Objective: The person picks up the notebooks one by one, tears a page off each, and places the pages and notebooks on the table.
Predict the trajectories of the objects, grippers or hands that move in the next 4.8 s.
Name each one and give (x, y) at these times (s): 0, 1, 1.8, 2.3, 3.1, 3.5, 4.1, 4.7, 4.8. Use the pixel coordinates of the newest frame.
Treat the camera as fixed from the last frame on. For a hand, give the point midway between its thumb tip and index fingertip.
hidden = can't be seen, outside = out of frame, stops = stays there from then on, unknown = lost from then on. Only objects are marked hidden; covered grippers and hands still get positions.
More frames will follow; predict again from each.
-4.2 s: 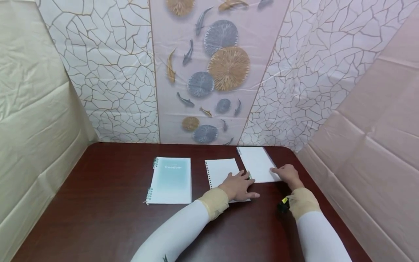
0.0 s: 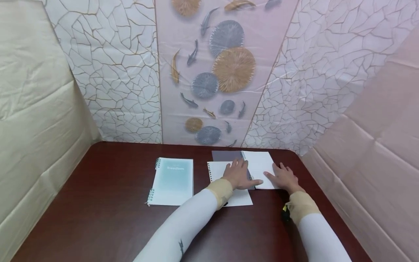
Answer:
right hand: (273, 167) (272, 167) (274, 151) (277, 152) (279, 160) stops

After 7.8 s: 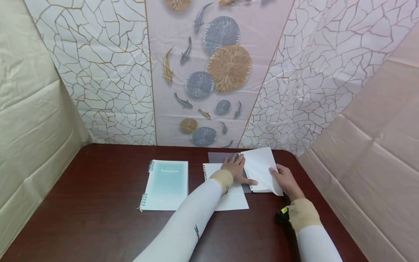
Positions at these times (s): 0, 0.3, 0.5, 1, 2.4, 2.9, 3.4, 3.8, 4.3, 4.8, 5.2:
white hole-punched page: (263, 170) (265, 171) (264, 170) (265, 171) (272, 173) (284, 173) (290, 188) (289, 208) (287, 219) (286, 225) (285, 226)
right hand: (274, 166) (276, 167) (275, 165) (282, 163) (289, 167) (298, 169) (300, 179) (296, 199) (293, 210) (295, 215) (298, 210)

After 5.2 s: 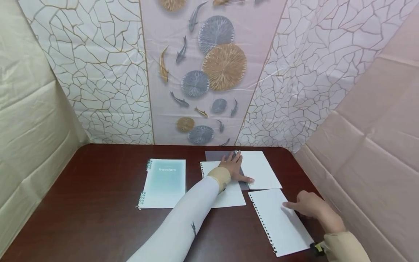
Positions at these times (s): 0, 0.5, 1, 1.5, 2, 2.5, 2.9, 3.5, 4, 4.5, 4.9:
left hand: (250, 167) (251, 166) (232, 165) (216, 157) (215, 155) (216, 155) (215, 155) (223, 146) (239, 143) (249, 149) (252, 164)
right hand: (293, 205) (264, 174) (253, 174) (258, 175) (257, 175) (257, 175) (257, 175) (258, 175) (259, 159) (254, 147) (267, 151)

